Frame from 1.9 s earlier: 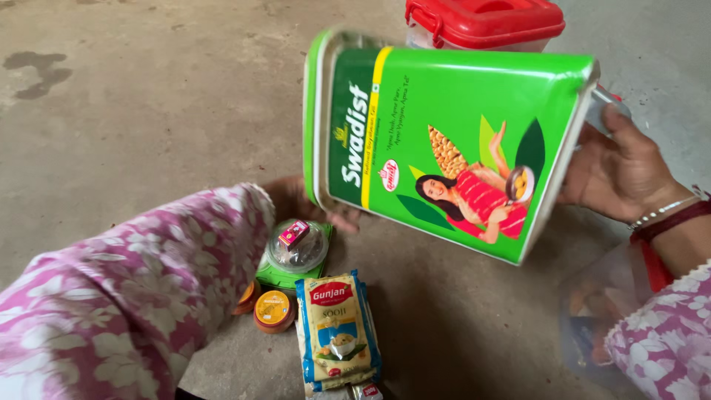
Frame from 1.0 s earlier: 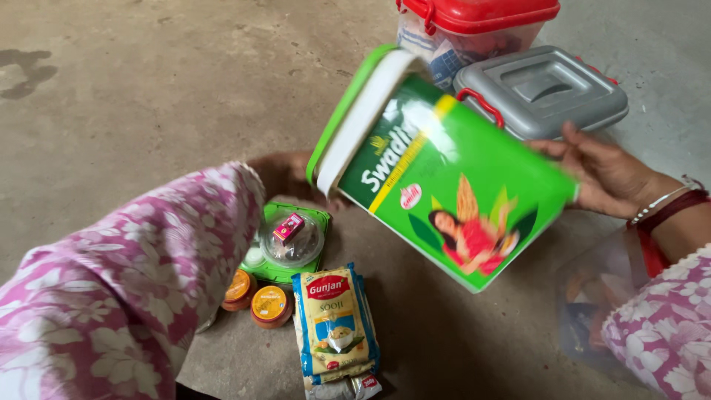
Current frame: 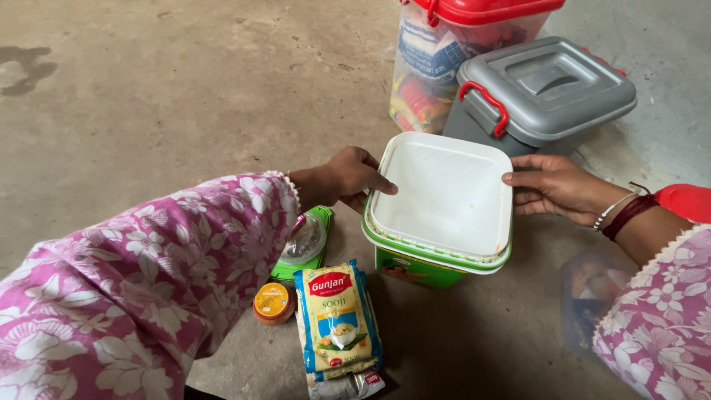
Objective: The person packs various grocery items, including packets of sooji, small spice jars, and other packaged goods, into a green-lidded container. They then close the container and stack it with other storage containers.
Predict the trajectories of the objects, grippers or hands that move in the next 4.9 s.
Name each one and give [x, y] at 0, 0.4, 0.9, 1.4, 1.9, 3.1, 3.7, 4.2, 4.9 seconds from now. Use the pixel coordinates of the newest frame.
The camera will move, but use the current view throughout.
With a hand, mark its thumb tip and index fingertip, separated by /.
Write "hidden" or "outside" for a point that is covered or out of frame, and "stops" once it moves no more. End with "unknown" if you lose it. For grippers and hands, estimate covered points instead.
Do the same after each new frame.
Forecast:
Gunjan sooji packet: [336, 317] [336, 317] [336, 317] [334, 317] [331, 312] [450, 146] [452, 195] [427, 213] [423, 229]
left hand: [393, 190]/[383, 181] [406, 197]/[386, 189] [370, 181]/[354, 203] [325, 304]/[309, 305] [322, 291]/[313, 299] [444, 132]/[439, 113] [442, 175]/[434, 172] [441, 155]/[439, 133] [409, 176]/[412, 171]
right hand: [507, 176]/[499, 170] [507, 186]/[503, 181] [468, 168]/[469, 155] [365, 314]/[365, 305] [337, 294]/[342, 299] [470, 153]/[487, 118] [466, 188]/[467, 173] [440, 209]/[446, 204] [451, 239]/[459, 241]

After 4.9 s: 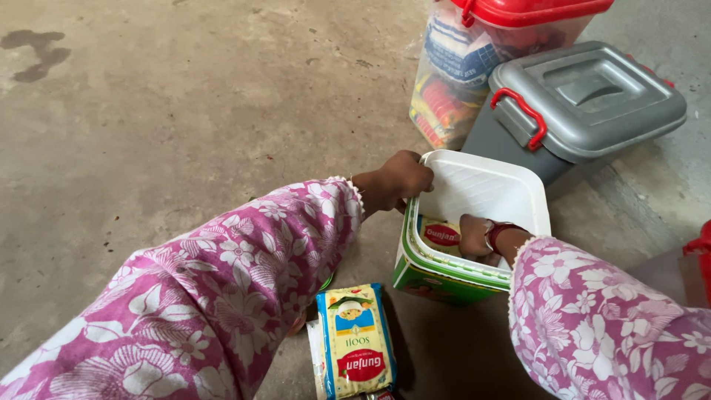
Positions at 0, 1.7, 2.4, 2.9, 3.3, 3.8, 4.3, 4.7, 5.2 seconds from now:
Gunjan sooji packet: [355, 340] [352, 338] [361, 332] [362, 289] [354, 99] [505, 136] [488, 196] [482, 221] [466, 233]
left hand: [431, 183]/[433, 178] [332, 337]/[357, 318] [345, 345]/[339, 337] [345, 282]/[340, 276] [334, 113]/[319, 95] [464, 121]/[468, 112] [512, 165]/[484, 174] [499, 187]/[482, 197] [490, 195]/[473, 212]
right hand: [470, 250]/[478, 252] [455, 234]/[446, 225] [452, 231]/[440, 218] [451, 227]/[440, 214] [455, 171]/[444, 157] [503, 164]/[507, 128] [489, 215]/[512, 151] [480, 242]/[489, 190] [478, 259]/[478, 240]

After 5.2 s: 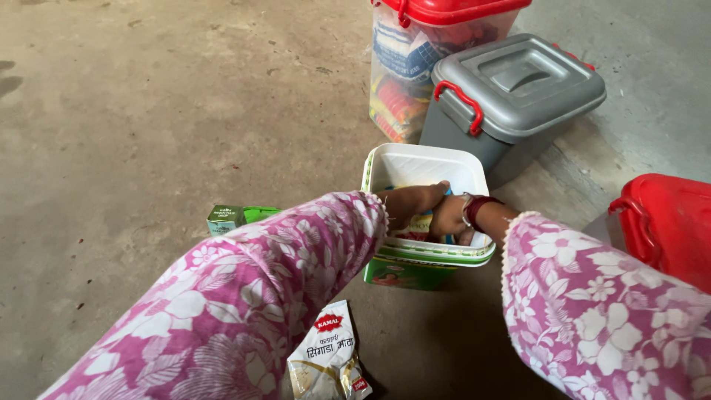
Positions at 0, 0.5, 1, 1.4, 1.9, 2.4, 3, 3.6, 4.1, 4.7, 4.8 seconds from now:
white Kamal flour packet: [328, 356] [328, 356] [328, 356] [328, 356] [330, 349] [328, 355] [313, 190] [441, 173] [424, 225] [398, 232] [395, 233]
left hand: [445, 182]/[434, 201] [452, 174]/[423, 195] [443, 146]/[423, 177] [366, 127]/[374, 152] [334, 308]/[317, 320] [319, 336]/[312, 341] [313, 184]/[334, 164] [438, 141]/[419, 149] [451, 175]/[393, 191] [448, 160]/[431, 181] [448, 162]/[435, 182]
right hand: [439, 242]/[440, 225] [425, 254]/[424, 243] [420, 237]/[409, 227] [364, 182]/[359, 162] [351, 327]/[355, 306] [343, 334]/[340, 326] [362, 173]/[352, 160] [463, 186]/[470, 142] [442, 239]/[435, 221] [406, 240]/[406, 227] [404, 239]/[395, 228]

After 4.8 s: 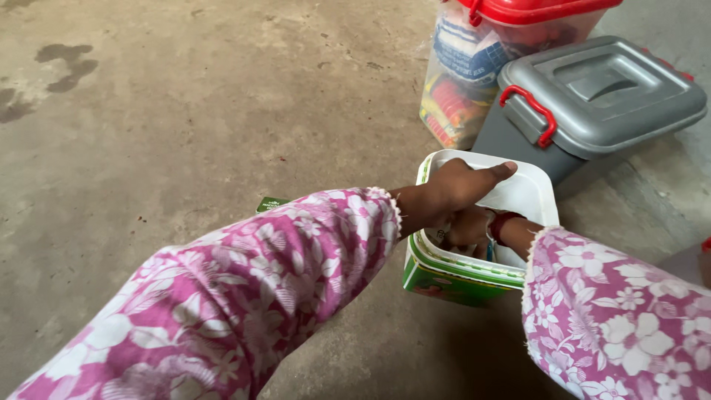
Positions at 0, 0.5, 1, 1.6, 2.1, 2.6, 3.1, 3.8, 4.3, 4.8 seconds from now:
round clear plastic container: [318, 240] [318, 240] [318, 240] [320, 235] [319, 241] [315, 214] [362, 130] [484, 216] [455, 223] [447, 228]
small pink box: [320, 222] [320, 222] [320, 222] [320, 222] [318, 227] [306, 194] [334, 98] [455, 150] [438, 159] [437, 161]
left hand: [509, 166]/[489, 186] [471, 154]/[468, 167] [337, 234]/[331, 228] [301, 232]/[287, 236] [321, 239]/[305, 235] [300, 202]/[302, 205] [324, 103]/[331, 111] [451, 156]/[441, 169] [438, 166]/[431, 176] [440, 162]/[430, 169]
right hand: [448, 243]/[438, 231] [438, 240]/[439, 230] [354, 243]/[350, 233] [338, 236]/[358, 224] [349, 252]/[355, 237] [330, 234]/[343, 223] [376, 154]/[398, 141] [522, 195]/[501, 172] [482, 216]/[470, 192] [454, 244]/[434, 198]

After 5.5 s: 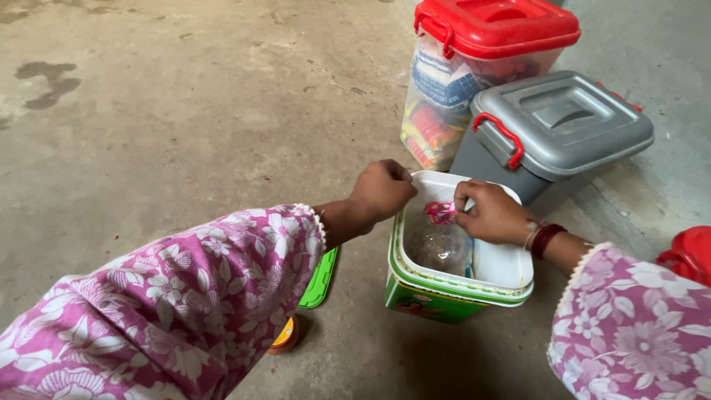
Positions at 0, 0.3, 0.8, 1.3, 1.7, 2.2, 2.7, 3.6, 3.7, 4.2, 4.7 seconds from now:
small pink box: [441, 212] [423, 217] [414, 216] stops
small green carton: [240, 234] [240, 234] [240, 234] [240, 234] [243, 241] [308, 178] [479, 200] [483, 222] [485, 220] [464, 217] [458, 220]
left hand: [412, 191]/[407, 185] [389, 191]/[383, 191] [345, 196]/[341, 186] [252, 242]/[265, 189] [254, 247]/[263, 222] [341, 182]/[334, 137] [443, 209]/[445, 182] [435, 226]/[436, 219] [438, 225]/[440, 219] [419, 255]/[426, 234] [422, 238]/[422, 222]
right hand: [456, 220]/[460, 211] [438, 223]/[436, 211] [386, 179]/[389, 171] [286, 244]/[288, 227] [293, 274]/[293, 253] [348, 198]/[337, 140] [489, 208]/[473, 169] [499, 233]/[482, 196] [499, 233]/[482, 194] [482, 223]/[455, 202] [475, 233]/[446, 202]

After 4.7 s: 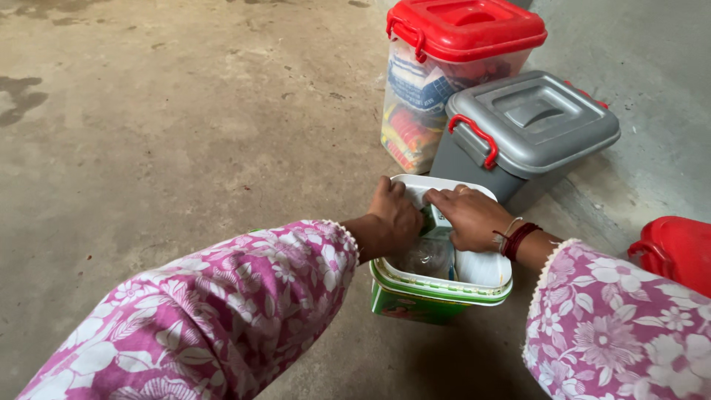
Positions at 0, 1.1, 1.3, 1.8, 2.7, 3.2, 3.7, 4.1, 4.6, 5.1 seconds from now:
white and purple slim box: hidden hidden hidden [173, 329] [189, 299] [252, 233] [322, 195] [479, 163] [517, 213] [527, 216]
small clear tub of whole spices: hidden hidden hidden [179, 341] hidden hidden hidden [394, 197] [468, 184] [463, 209]
small orange-lidded jar: [262, 331] [262, 331] [262, 331] [262, 331] [268, 340] [279, 339] stops
left hand: [404, 238]/[403, 222] [405, 229]/[409, 213] [407, 230]/[410, 219] [281, 289]/[287, 277] [208, 318]/[181, 286] [263, 258]/[253, 212] [334, 225]/[329, 167] [415, 226]/[392, 150] [492, 214]/[442, 149] [442, 180]/[440, 188]
right hand: [455, 231]/[426, 202] [446, 224]/[430, 209] [437, 227]/[426, 202] [310, 294]/[300, 270] [266, 351]/[260, 327] [266, 259]/[285, 213] [339, 210]/[336, 177] [511, 145]/[503, 136] [487, 181]/[485, 182] [491, 195]/[487, 192]

